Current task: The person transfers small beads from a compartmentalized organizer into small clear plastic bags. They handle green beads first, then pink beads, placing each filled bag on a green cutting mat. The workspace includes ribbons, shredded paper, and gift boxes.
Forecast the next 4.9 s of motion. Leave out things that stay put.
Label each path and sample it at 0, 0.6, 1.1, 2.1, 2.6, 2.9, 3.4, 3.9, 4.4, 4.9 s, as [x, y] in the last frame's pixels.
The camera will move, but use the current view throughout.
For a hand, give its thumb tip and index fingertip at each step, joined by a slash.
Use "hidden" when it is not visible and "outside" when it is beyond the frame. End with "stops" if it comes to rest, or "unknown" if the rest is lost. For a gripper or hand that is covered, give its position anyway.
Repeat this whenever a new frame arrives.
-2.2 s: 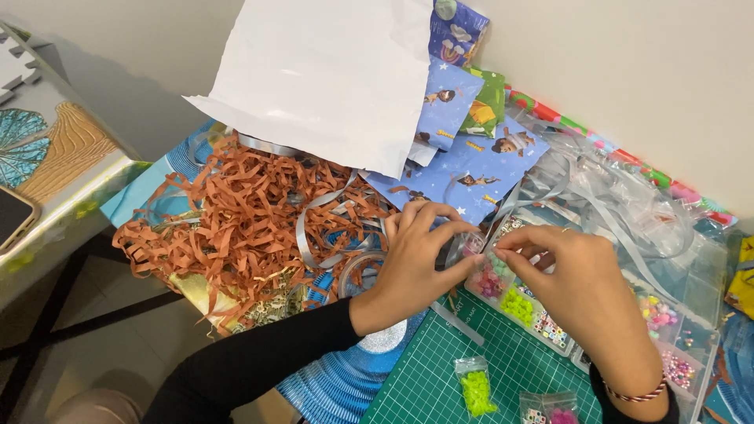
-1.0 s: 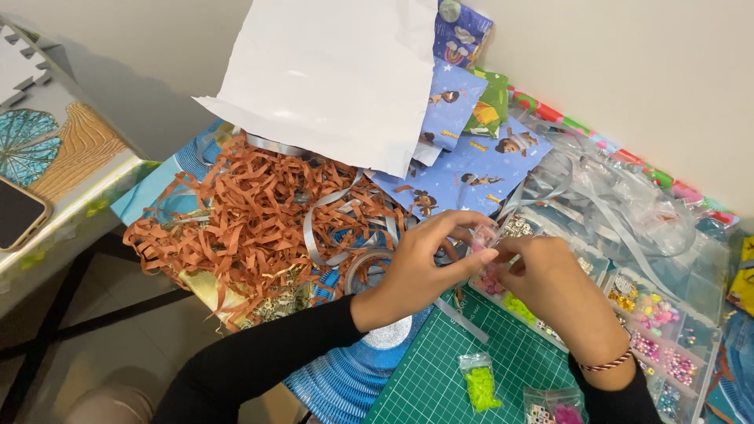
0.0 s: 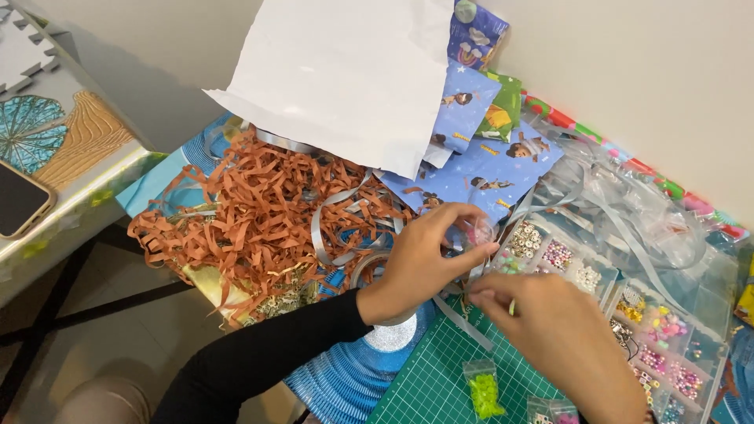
small clear bag of pastel pink and green beads: [476, 233] [477, 234] [478, 235] [480, 241] [473, 236] [474, 237] [474, 238] [476, 236] [483, 252] [476, 261]
left hand: [492, 247]/[486, 217] [491, 249]/[486, 218] [490, 249]/[486, 219] [492, 254]/[490, 223] [489, 249]/[484, 218] [489, 251]/[484, 220] [490, 251]/[485, 220] [492, 249]/[487, 222] [496, 262]/[492, 244] [489, 272]/[484, 251]
right hand: [480, 296]/[471, 305] [471, 278]/[494, 300] [463, 271]/[490, 298] [507, 251]/[512, 234] [476, 283]/[480, 301] [479, 276]/[507, 304] [474, 294]/[494, 309] [500, 274]/[495, 275] [517, 293]/[504, 297] [515, 290]/[503, 287]

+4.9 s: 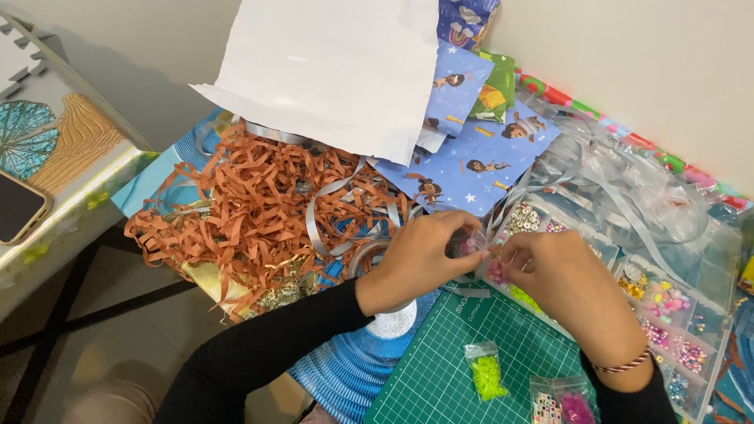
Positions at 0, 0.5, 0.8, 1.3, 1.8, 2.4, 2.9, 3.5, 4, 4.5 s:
small clear bag of pastel pink and green beads: [471, 244] [477, 244] [475, 243] [476, 243] [475, 246] [477, 246] [478, 246] [491, 238] [515, 272] [505, 337]
left hand: [484, 254]/[479, 234] [493, 259]/[491, 235] [491, 256]/[488, 232] [489, 258]/[486, 236] [492, 256]/[487, 238] [489, 260]/[486, 234] [494, 262]/[488, 235] [491, 236]/[511, 213] [504, 276]/[532, 248] [518, 325]/[536, 295]
right hand: [512, 271]/[500, 269] [501, 235]/[498, 231] [520, 252]/[510, 250] [507, 254]/[502, 246] [510, 239]/[505, 237] [513, 259]/[510, 263] [524, 237]/[521, 234] [528, 223]/[516, 220] [524, 293]/[513, 283] [508, 348]/[508, 327]

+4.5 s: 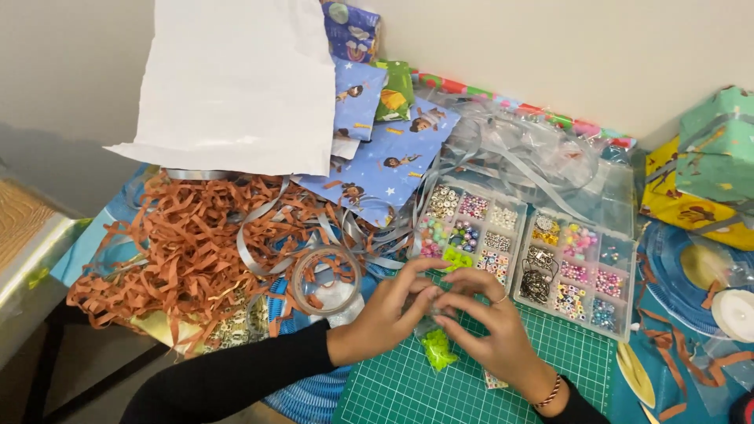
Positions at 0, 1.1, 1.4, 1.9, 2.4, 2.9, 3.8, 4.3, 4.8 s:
small clear bag of pastel pink and green beads: [431, 306] [448, 298] [447, 302] [432, 313] [448, 315] [443, 322] [442, 327] [438, 328] [443, 319]
left hand: [435, 291]/[448, 262] [438, 290]/[449, 284] [441, 298]/[444, 281] [438, 295]/[434, 272] [447, 307]/[448, 291] [447, 306]/[445, 304] [447, 308]/[450, 305] [445, 308]/[447, 307] [447, 304]/[450, 300]
right hand: [439, 316]/[434, 297] [458, 299]/[455, 292] [467, 291]/[466, 285] [455, 298]/[451, 286] [462, 294]/[460, 294] [454, 299]/[455, 307] [465, 307]/[459, 310] [450, 309]/[451, 317] [454, 300]/[455, 305]

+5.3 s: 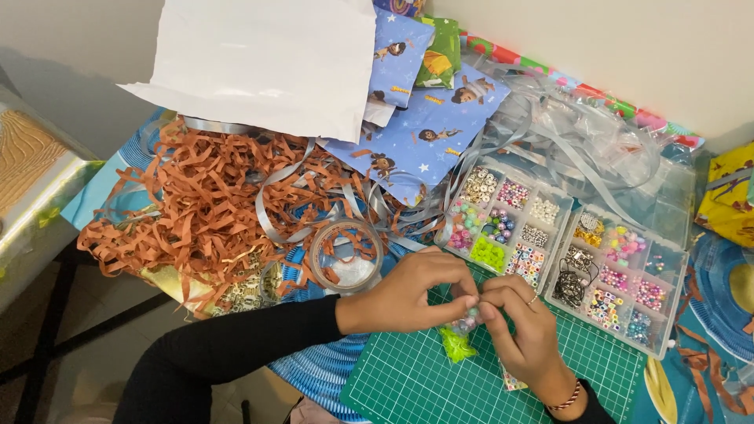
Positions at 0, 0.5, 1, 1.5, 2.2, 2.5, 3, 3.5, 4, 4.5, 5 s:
small clear bag of pastel pink and green beads: [465, 319] [463, 321] [477, 313] [481, 286] [471, 300] [472, 299] [465, 301] [479, 304] stops
left hand: [477, 301]/[471, 305] [473, 303]/[469, 305] [478, 301]/[487, 296] [475, 296]/[484, 276] [472, 288]/[468, 293] [475, 294]/[473, 292] [473, 294]/[465, 298] [482, 328]/[475, 314] stops
right hand: [486, 306]/[477, 311] [484, 308]/[474, 308] [497, 310]/[488, 309] [502, 299]/[492, 294] [480, 305]/[481, 296] [486, 300]/[482, 297] [475, 303]/[475, 297] [500, 303]/[491, 303] [497, 301]/[489, 310] [502, 304]/[490, 315] [504, 316]/[492, 322]

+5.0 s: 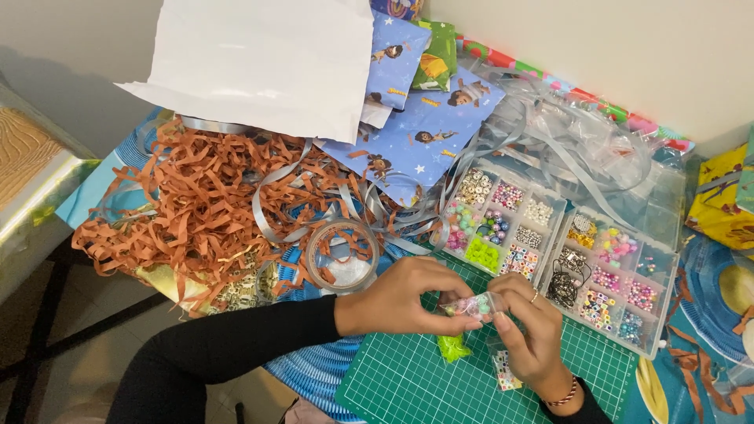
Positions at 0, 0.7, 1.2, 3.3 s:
small clear bag of pastel pink and green beads: [472, 307] [466, 322] [469, 318] [495, 336]
left hand: [477, 328]/[470, 312] [473, 339]/[451, 332] [471, 333]/[456, 327] [464, 332]/[484, 323]

